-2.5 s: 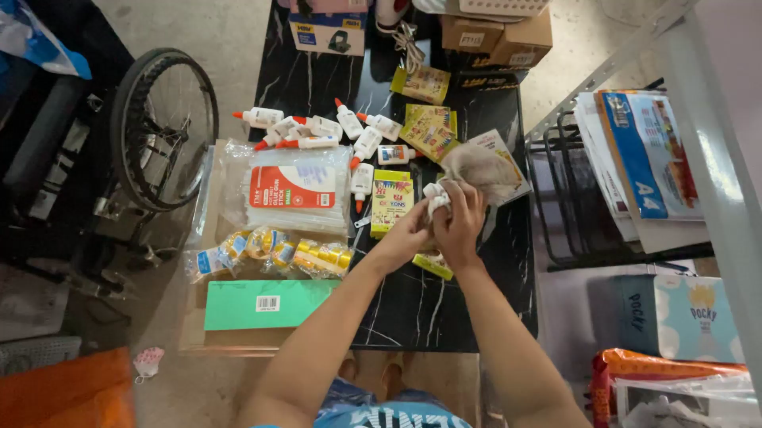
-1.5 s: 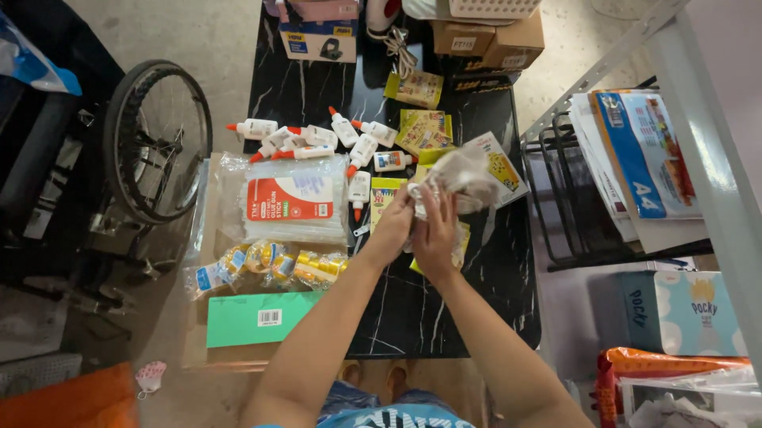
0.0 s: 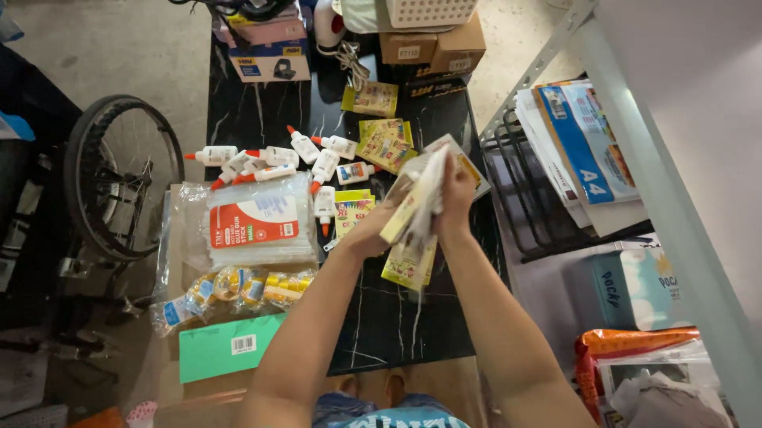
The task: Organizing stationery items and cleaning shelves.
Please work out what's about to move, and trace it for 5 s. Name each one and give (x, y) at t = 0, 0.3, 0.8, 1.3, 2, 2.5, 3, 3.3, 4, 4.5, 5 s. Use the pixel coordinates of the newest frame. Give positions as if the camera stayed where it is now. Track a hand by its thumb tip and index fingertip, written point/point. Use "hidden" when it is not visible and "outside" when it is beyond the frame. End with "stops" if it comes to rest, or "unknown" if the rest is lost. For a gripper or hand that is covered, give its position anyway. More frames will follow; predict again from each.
grey-white striped cloth: (431, 190) (418, 202) (442, 215) (451, 209) outside outside outside outside outside outside outside
yellow crayon box: (404, 213) (380, 198) (353, 208) (365, 204) (473, 240) (473, 240) (473, 240) hidden hidden hidden hidden
left hand: (414, 208)/(423, 191) (359, 192)/(357, 188) (333, 209)/(340, 209) (352, 214)/(336, 189) (690, 287)/(723, 235) outside outside outside outside outside outside
right hand: (452, 155)/(435, 157) (436, 176)/(436, 176) (373, 215)/(383, 193) (427, 198)/(452, 179) outside outside outside outside outside outside outside

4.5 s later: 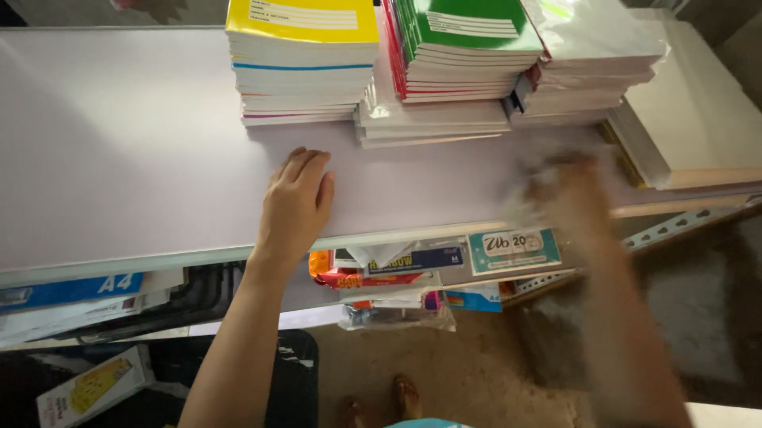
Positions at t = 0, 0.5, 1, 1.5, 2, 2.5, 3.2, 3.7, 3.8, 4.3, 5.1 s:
grey-white striped cloth: (554, 188) (480, 185) (310, 220) (399, 191) (380, 185) (273, 188) (300, 186) (301, 189) (330, 197) (282, 208) (307, 199)
left hand: (330, 175)/(326, 157) (330, 174)/(327, 159) (277, 160)/(270, 146) (270, 171)/(264, 159) (263, 172)/(258, 163) (244, 166)/(239, 152) (250, 172)/(241, 158) (253, 173)/(246, 159) (254, 175)/(247, 161) (258, 177)/(251, 164) (264, 169)/(258, 155)
right hand: (524, 188)/(536, 168) (468, 187)/(472, 175) (301, 225)/(280, 192) (402, 214)/(384, 194) (392, 212)/(382, 186) (279, 206)/(253, 174) (316, 205)/(294, 176) (329, 222)/(302, 189) (361, 232)/(336, 199) (284, 205)/(266, 175) (307, 213)/(281, 178)

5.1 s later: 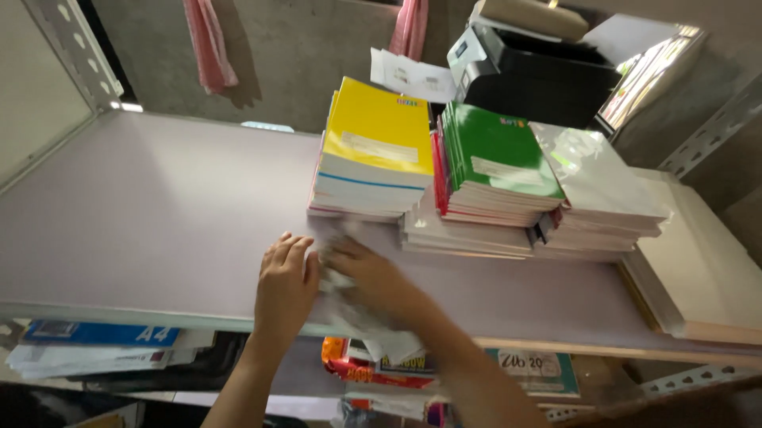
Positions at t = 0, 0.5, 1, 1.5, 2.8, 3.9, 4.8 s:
grey-white striped cloth: (345, 285) (517, 306) (397, 305) (359, 277) (341, 268) (335, 268) (302, 233)
left hand: (312, 253)/(309, 240) (309, 250)/(303, 234) (315, 252)/(310, 239) (323, 255)/(313, 238) (314, 253)/(309, 235) (320, 241)/(323, 232) (307, 238)/(311, 229)
right hand: (339, 296)/(323, 262) (529, 332)/(507, 297) (416, 334)/(399, 314) (368, 308)/(351, 271) (340, 301)/(327, 267) (321, 283)/(322, 242) (292, 263)/(304, 234)

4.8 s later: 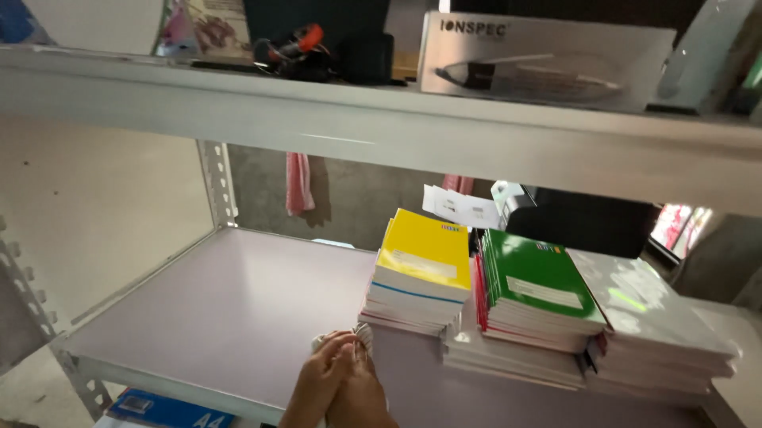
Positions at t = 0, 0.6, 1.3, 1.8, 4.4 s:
grey-white striped cloth: (345, 342) (388, 376) outside (369, 391) (334, 312)
left hand: (347, 346)/(353, 338) (360, 349)/(361, 338) (358, 357)/(360, 342) (352, 358)/(352, 345) (342, 314)/(345, 310)
right hand: (334, 372)/(347, 343) (386, 391)/(378, 358) outside/(521, 410) outside/(355, 395) unknown

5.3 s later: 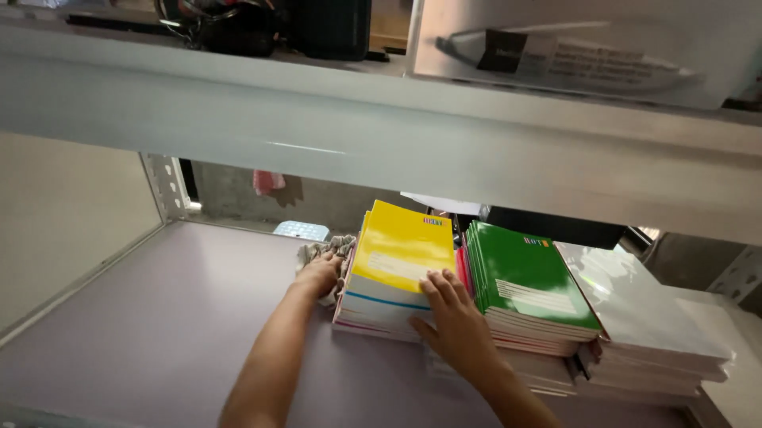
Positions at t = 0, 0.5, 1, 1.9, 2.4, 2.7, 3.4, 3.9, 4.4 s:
grey-white striped cloth: (324, 259) (308, 304) (309, 346) outside outside outside (356, 409) outside (379, 425)
left hand: (339, 280)/(340, 269) (322, 316)/(330, 296) (322, 346)/(324, 331) outside outside outside/(477, 397) (350, 416)/(362, 403) outside/(367, 389) (377, 427)/(383, 362)
right hand: (414, 321)/(427, 282) (420, 343)/(424, 300) (421, 336)/(424, 293) (420, 315)/(418, 279) outside/(526, 396) outside/(471, 394) outside/(365, 400) outside/(366, 374) outside/(375, 385)

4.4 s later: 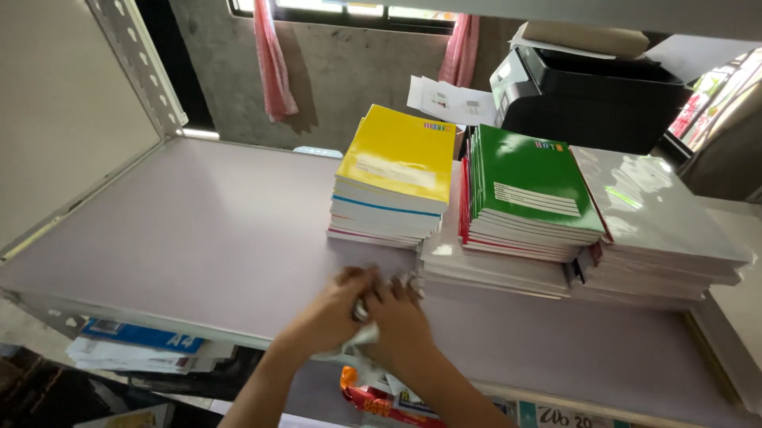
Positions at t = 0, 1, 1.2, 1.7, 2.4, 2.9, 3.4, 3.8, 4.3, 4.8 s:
grey-white striped cloth: (369, 315) (451, 328) (479, 326) (244, 293) (321, 307) (324, 315) (321, 315) (503, 323) (480, 320) (480, 320)
left hand: (367, 317)/(375, 262) (419, 317)/(423, 288) (396, 324)/(401, 298) (254, 302)/(253, 280) (264, 334)/(256, 311) (287, 334)/(280, 320) (328, 216)/(318, 208) (353, 134)/(341, 147) (355, 148)/(351, 164) (348, 138)/(347, 153)
right hand: (362, 334)/(368, 282) (437, 341)/(437, 297) (456, 352)/(461, 305) (260, 321)/(259, 284) (328, 317)/(346, 280) (331, 333)/(330, 292) (322, 341)/(321, 317) (508, 341)/(520, 299) (402, 191)/(439, 152) (447, 154)/(441, 162)

